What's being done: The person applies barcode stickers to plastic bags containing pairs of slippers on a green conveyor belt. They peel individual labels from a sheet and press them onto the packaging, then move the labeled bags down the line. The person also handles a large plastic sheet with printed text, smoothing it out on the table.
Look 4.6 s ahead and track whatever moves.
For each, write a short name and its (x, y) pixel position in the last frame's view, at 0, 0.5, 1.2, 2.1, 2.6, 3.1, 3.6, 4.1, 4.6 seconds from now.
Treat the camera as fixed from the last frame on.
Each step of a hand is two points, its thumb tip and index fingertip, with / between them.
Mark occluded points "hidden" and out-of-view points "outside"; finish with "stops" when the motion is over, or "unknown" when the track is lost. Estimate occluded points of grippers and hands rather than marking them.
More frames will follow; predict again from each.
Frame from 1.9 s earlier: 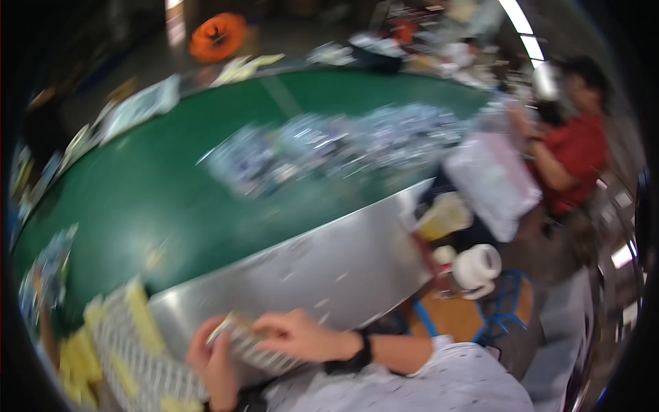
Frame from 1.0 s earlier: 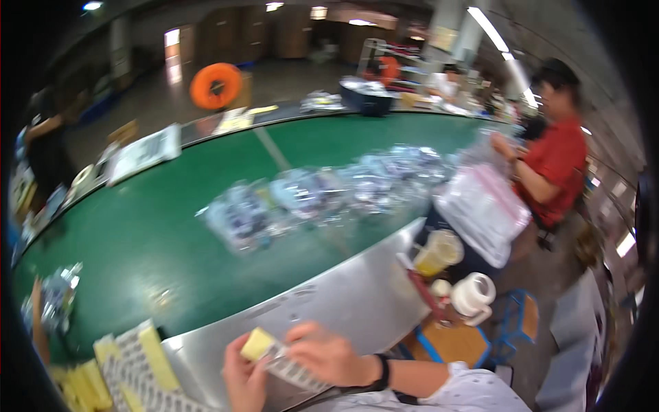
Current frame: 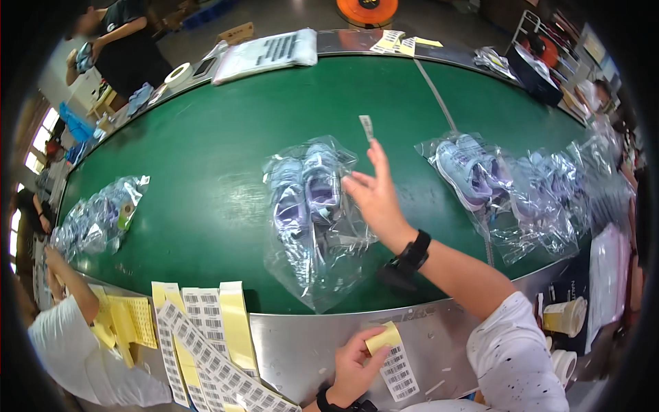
short barcode sticker strip with yellow backing: (394, 365) (395, 366) (395, 369) (386, 359) (361, 376) (377, 383) (380, 381) (371, 362) (373, 357)
bagged pair of blue shoes: (309, 211) (307, 209) (278, 250) stops
bagged pair of blue shoes: (468, 175) (468, 175) (468, 175) (438, 188) (403, 228) stops
small white barcode label: (367, 127) (399, 113) (365, 131) (333, 172) stops
small white barcode label: hidden hidden hidden hidden hidden hidden hidden (437, 255) (403, 159)
left hand: (387, 349)/(383, 329) (379, 349)/(376, 332) (382, 357)/(379, 335) (385, 335)/(384, 319) (352, 354)/(352, 342) (362, 358)/(360, 347) (362, 356)/(360, 343) (360, 347)/(346, 321) (360, 346)/(344, 320)
right hand: (350, 178)/(379, 144) (353, 152)/(371, 126) (349, 139)/(354, 140) (452, 196)/(462, 165) (377, 361)/(370, 336) (387, 360)/(384, 352) (395, 362)/(393, 354) (435, 244)/(432, 244) (403, 155)/(399, 158)

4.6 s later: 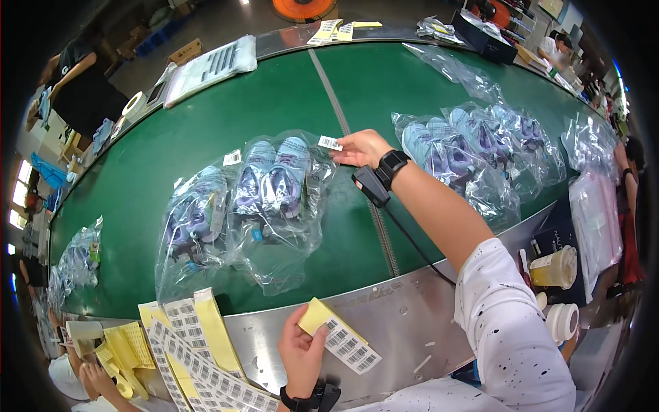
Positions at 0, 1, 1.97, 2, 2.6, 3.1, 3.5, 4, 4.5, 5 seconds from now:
short barcode sticker strip with yellow backing: (341, 337) (352, 350) (351, 341) (352, 346) (370, 354) (371, 333) (370, 335) (382, 329) (402, 321) (420, 308)
bagged pair of blue shoes: (441, 160) (428, 167) (326, 212) (326, 212) (326, 212) (310, 208) (318, 207) (296, 211) stops
small white barcode label: hidden hidden hidden hidden hidden (371, 131) (357, 115) (363, 134) (347, 146) (336, 155)
left hand: (325, 327)/(306, 305) (326, 323)/(303, 294) (327, 326)/(320, 310) (328, 327)/(323, 312) (364, 337)/(345, 305) (358, 328)/(333, 303) (371, 327)/(349, 305) (369, 329)/(345, 306) (372, 328)/(348, 305) (379, 328)/(355, 304)
right hand: (338, 139)/(335, 143) (462, 152)/(470, 131) (349, 279)/(344, 264) (350, 293)/(346, 282) (379, 326)/(382, 323) (344, 165)/(368, 142) (355, 155)/(368, 120) (369, 131)/(371, 131) (349, 145)/(348, 143) (400, 112)/(400, 107)

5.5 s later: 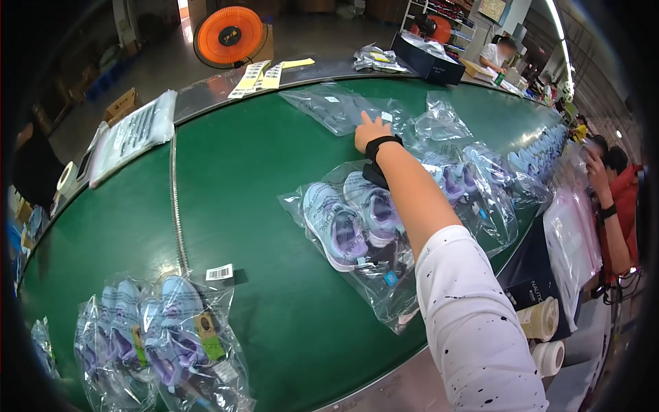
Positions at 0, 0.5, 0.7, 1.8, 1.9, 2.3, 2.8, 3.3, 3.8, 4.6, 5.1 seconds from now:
clear plastic bag with printed text: (342, 109) (338, 116) (231, 348) outside outside outside outside outside (382, 393) outside outside
right hand: (360, 136)/(361, 131) (363, 106)/(360, 104) (401, 359)/(400, 351) (360, 395)/(360, 382) (360, 362)/(360, 347) (360, 362)/(361, 355) unknown

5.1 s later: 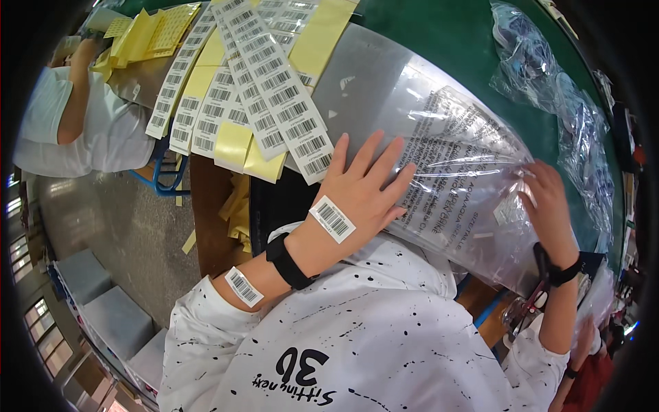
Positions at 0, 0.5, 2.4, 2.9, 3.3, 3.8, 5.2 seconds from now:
small white barcode label: (333, 218) (341, 226) (425, 84) stops
left hand: (395, 211)/(412, 170) (394, 213)/(408, 174) (405, 171)/(419, 131) (407, 171)/(418, 132) (420, 160)/(421, 128) (409, 182)/(416, 145) (193, 92)/(206, 78)
right hand: (526, 195)/(528, 179) (350, 203)/(331, 181) (426, 69)/(429, 80) (420, 68)/(422, 78) (418, 73)/(421, 72) (468, 80)/(477, 81) (207, 89)/(217, 83)

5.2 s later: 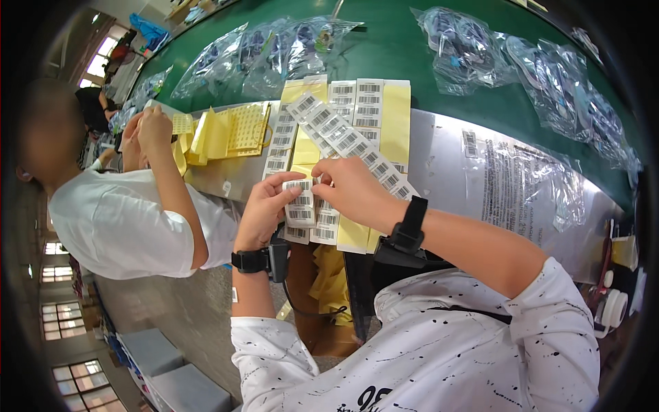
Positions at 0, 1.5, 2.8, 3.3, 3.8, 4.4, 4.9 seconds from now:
small white barcode label: hidden hidden (531, 151) (468, 154) (468, 152) (466, 156) (472, 149)
left hand: (300, 188)/(305, 175) (285, 193)/(285, 176) (464, 227)/(468, 193) (470, 220)/(475, 189) (472, 212)/(476, 188) (472, 205)/(474, 173) (473, 205)/(474, 168)
right hand: (317, 185)/(321, 179) (283, 207)/(284, 194) (545, 167)/(541, 151) (467, 138)/(469, 137) (466, 141)/(470, 139) (460, 138)/(465, 140) (477, 123)/(468, 111)

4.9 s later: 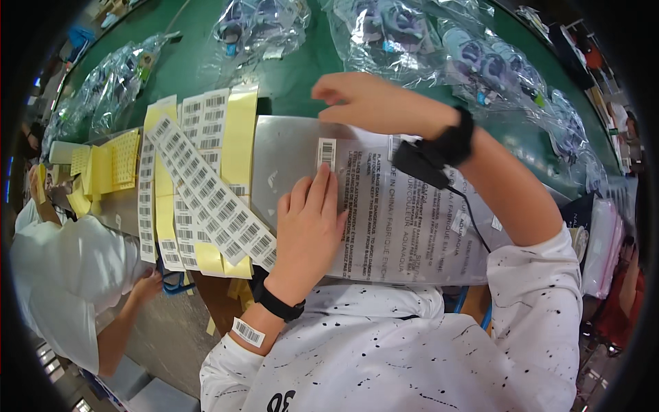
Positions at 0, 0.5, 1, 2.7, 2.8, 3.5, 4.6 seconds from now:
bagged pair of blue shoes: (259, 29) (259, 29) (259, 29) (224, 39) (231, 34) (361, 41) (360, 56)
clear plastic bag with printed text: (402, 211) (416, 216) (398, 217) (106, 148) stops
long barcode sticker strip: (211, 194) (211, 194) (211, 194) (237, 199) (240, 198) (285, 201) (379, 252)
left hand: (336, 216)/(330, 177) (324, 207)/(316, 189) (308, 193)/(309, 189) (161, 170)/(161, 175) (157, 175)/(159, 179) (180, 182)/(183, 175) (316, 212)/(318, 210)
right hand: (325, 123)/(318, 109) (416, 272)/(432, 228) (362, 257)/(367, 210) (216, 57)/(207, 33) (213, 63)/(201, 37) (368, 49)/(360, 39) outside

